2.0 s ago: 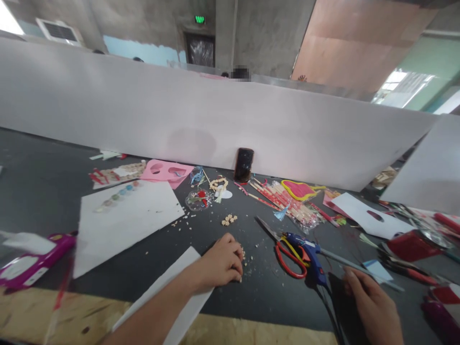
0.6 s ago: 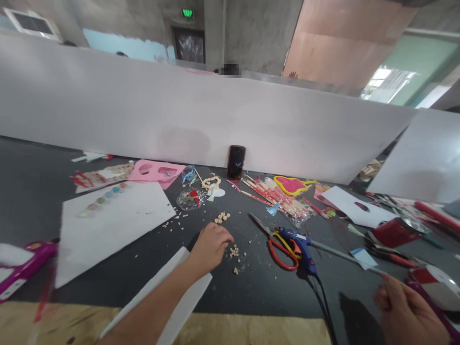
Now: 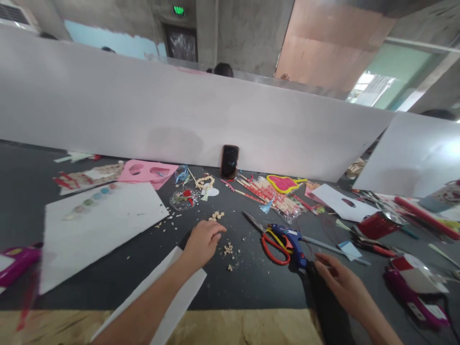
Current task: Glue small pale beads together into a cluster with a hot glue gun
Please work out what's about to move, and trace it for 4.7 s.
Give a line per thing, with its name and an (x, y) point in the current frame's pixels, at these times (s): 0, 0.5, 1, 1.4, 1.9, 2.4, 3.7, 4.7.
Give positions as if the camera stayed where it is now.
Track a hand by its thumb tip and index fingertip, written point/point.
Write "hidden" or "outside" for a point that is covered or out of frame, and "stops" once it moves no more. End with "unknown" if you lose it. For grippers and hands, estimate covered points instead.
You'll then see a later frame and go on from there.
blue hot glue gun: (292, 242) (292, 238) (310, 240) (290, 231) (269, 242) stops
left hand: (218, 233)/(226, 232) (217, 240)/(225, 240) (226, 244)/(227, 249) (226, 235)/(231, 237) (231, 238)/(234, 238) (232, 236)/(230, 237) stops
right hand: (318, 262)/(316, 256) (291, 243)/(294, 249) (301, 249)/(300, 251) (283, 240)/(280, 239) (266, 252)/(263, 251) (266, 248)/(262, 255) stops

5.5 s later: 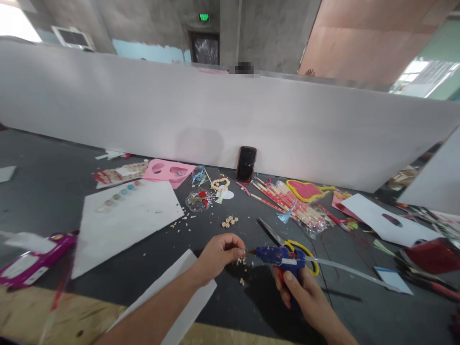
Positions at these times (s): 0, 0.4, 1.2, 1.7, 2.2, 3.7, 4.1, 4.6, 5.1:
blue hot glue gun: (287, 262) (287, 262) (287, 261) (286, 261) (316, 250) (311, 258) stops
small pale bead cluster: (242, 282) (242, 282) (242, 282) (242, 282) (242, 282) (242, 282) (243, 283) (247, 277) (256, 266)
small pale bead: (245, 251) (245, 251) (245, 252) (244, 250) (243, 249) (242, 249) (243, 250) (244, 253) (250, 265)
right hand: (283, 270)/(280, 278) (284, 270)/(280, 278) (284, 270)/(281, 277) (282, 269)/(280, 277) (322, 247)/(305, 254) (252, 290)/(243, 280) (246, 285)/(250, 283) (254, 276)/(251, 278) (257, 269)/(254, 263)

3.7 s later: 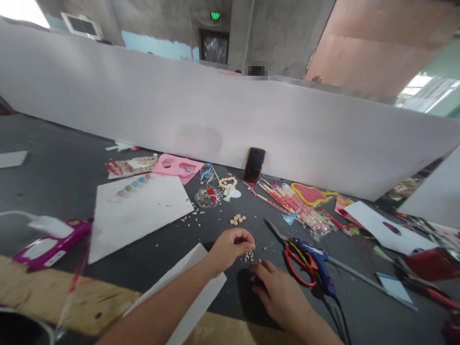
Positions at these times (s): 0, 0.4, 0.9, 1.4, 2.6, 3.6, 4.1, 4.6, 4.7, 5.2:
small pale bead cluster: (253, 278) (253, 278) (258, 272) (269, 262) stops
small pale bead: (254, 246) (255, 247) (256, 250) (262, 262) (264, 263) hidden hidden hidden hidden hidden
left hand: (258, 244)/(254, 245) (257, 245)/(253, 245) (258, 249)/(255, 248) (263, 260)/(262, 262) (266, 262)/(264, 264) (268, 264)/(263, 271) (269, 262)/(264, 271) (267, 261)/(263, 269) stops
right hand: (260, 285)/(251, 275) (254, 280)/(258, 279) (263, 273)/(260, 274) (267, 266)/(264, 260) (267, 267)/(264, 264) (266, 269)/(263, 270) stops

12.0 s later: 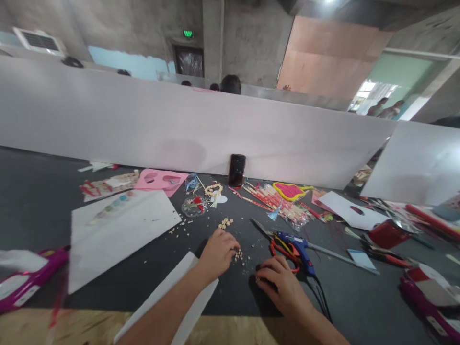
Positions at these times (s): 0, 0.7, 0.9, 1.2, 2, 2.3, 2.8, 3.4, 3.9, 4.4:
blue hot glue gun: (298, 249) (298, 249) (298, 249) (298, 249) (297, 248) (298, 248) (323, 244) (282, 240) (278, 246) (277, 247)
small pale bead: hidden hidden hidden hidden (247, 255) (247, 256) (247, 255) (243, 245) stops
left hand: (233, 250)/(240, 251) (240, 257)/(245, 262) (241, 258)/(245, 261) (242, 250)/(244, 254) (245, 254)/(247, 256) (245, 255)/(248, 257) (246, 253)/(247, 254) (244, 244)/(243, 243) stops
right hand: (259, 279)/(254, 279) (270, 288)/(259, 276) (268, 291)/(262, 274) (301, 268)/(300, 273) (303, 268)/(307, 267) (303, 261)/(307, 268) (322, 249)/(314, 251) (285, 244)/(277, 243) (281, 250)/(275, 256) (279, 251)/(273, 256)

